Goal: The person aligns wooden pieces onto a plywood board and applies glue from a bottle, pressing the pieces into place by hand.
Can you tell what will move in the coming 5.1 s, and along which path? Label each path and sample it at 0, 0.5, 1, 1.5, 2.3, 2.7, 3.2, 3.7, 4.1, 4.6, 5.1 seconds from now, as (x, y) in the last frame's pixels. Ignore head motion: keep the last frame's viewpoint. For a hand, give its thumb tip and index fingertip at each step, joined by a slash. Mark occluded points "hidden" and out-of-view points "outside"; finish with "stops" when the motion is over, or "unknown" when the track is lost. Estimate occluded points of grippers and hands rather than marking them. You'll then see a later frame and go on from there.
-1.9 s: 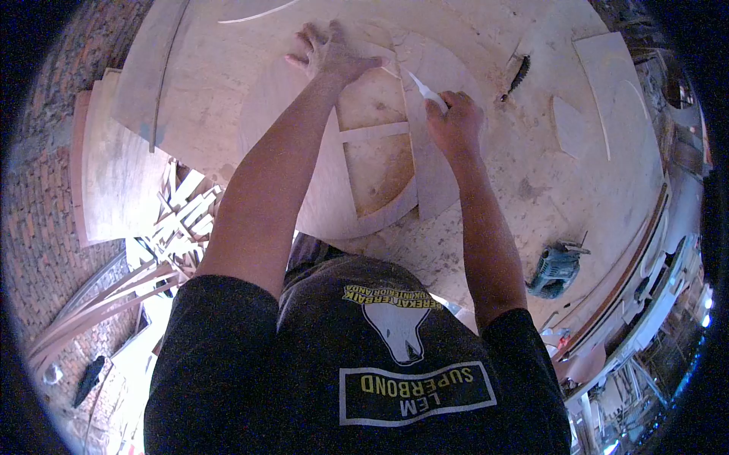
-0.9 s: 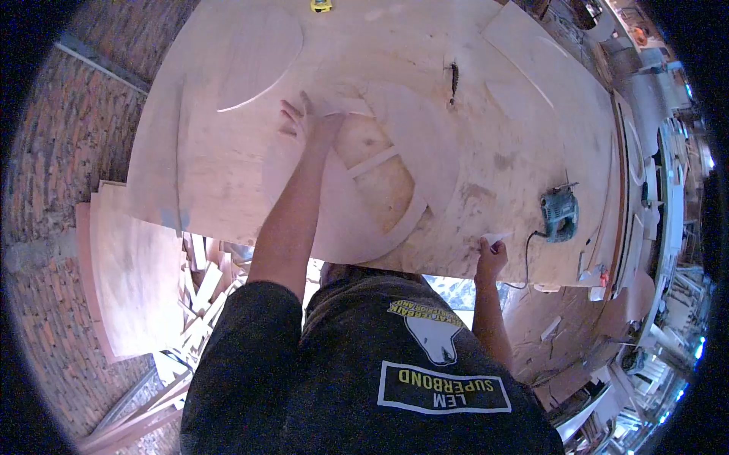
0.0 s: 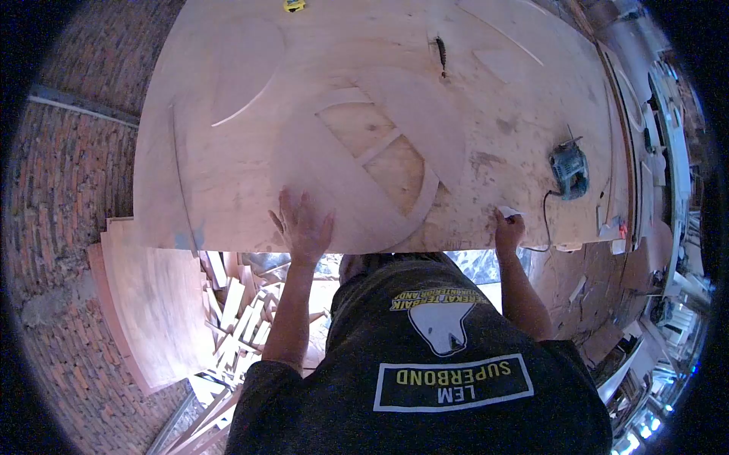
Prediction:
small white glue bottle: (507, 212) (520, 201) (525, 196) stops
left hand: (330, 215)/(306, 191) (339, 217)/(315, 188) (361, 165)/(322, 144) (425, 188)/(418, 138) (429, 187)/(442, 136) (430, 185)/(438, 139) (430, 181)/(438, 136) (429, 174)/(436, 139) (430, 166)/(434, 140) (428, 156)/(438, 120) (426, 152)/(447, 117)
right hand: (494, 210)/(503, 216) (509, 199)/(514, 205) (506, 217)/(511, 220) (447, 163)/(468, 134) (446, 160)/(465, 129) (446, 159)/(465, 129) (434, 61)/(436, 58) (447, 128)/(447, 124) (450, 176)/(452, 172) (436, 194)/(438, 178) (431, 200)/(435, 177)

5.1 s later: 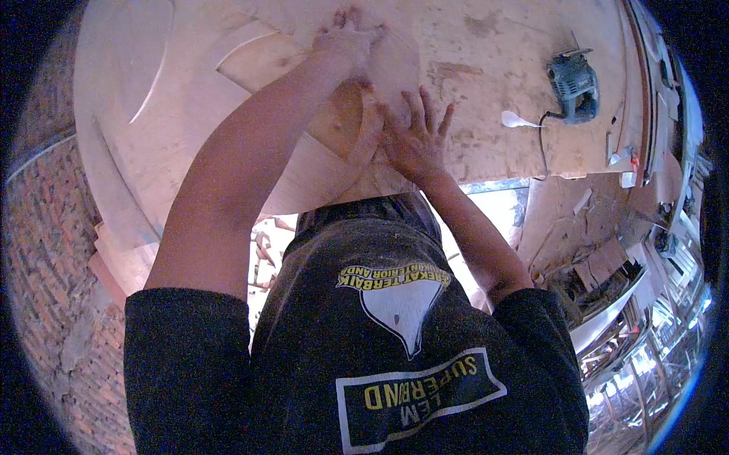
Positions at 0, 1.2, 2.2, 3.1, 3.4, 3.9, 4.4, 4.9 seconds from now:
left hand: (363, 73)/(387, 24) (349, 69)/(378, 29) (363, 47)/(377, 30) (359, 50)/(380, 25) (357, 61)/(380, 26) (356, 73)/(380, 25) (360, 64)/(375, 26) (354, 67)/(381, 30)
right hand: (376, 136)/(378, 106) (448, 41)/(452, 37) (379, 97)/(375, 88) (362, 120)/(363, 88) (370, 125)/(372, 93) (372, 138)/(375, 106) (367, 130)/(370, 97) (367, 121)/(372, 90)

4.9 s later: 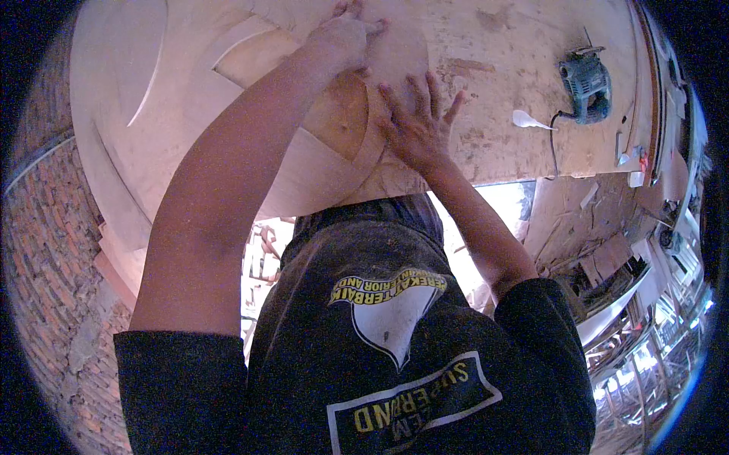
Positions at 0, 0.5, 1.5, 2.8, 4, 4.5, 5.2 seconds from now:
small white glue bottle: (524, 119) (524, 119) (524, 119) (412, 137) (403, 129) (405, 131) (411, 137)
right hand: (374, 121)/(379, 88) (368, 117)/(370, 83) (388, 135)/(398, 101) (408, 148)/(418, 141) (400, 140)/(409, 132) (402, 139)/(412, 135) (409, 146)/(419, 145)

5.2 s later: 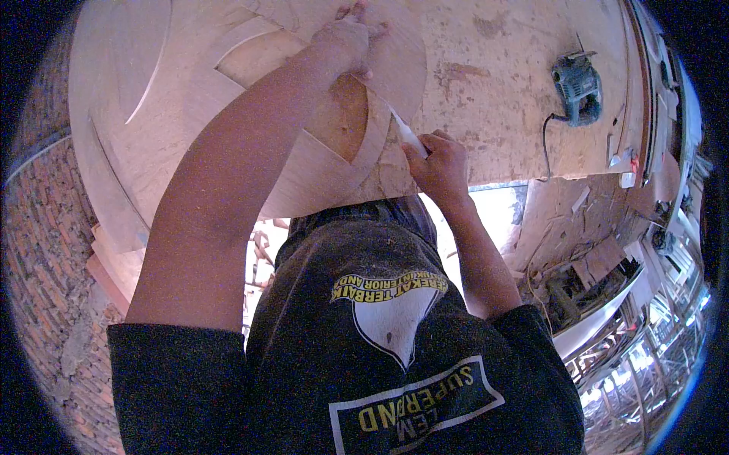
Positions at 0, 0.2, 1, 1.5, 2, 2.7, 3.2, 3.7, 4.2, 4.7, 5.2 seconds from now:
small white glue bottle: (410, 138) (412, 140) (420, 149) (412, 140) (402, 130) (408, 136) (479, 127) (503, 103) stops
round plywood frame with crossbar: (310, 84) (310, 84) (310, 84) (310, 84) (310, 84) (310, 84) (310, 84) (310, 84) (308, 90) (297, 81) (292, 85)
right hand: (408, 147)/(417, 146) (410, 150)/(420, 149) (420, 159)/(428, 156) (411, 151)/(419, 148) (399, 140)/(406, 133) (406, 145)/(416, 145) (463, 129)/(468, 127) (487, 105)/(497, 105) (491, 117)/(509, 108) (458, 146)/(471, 140) (342, 51)/(383, 0)

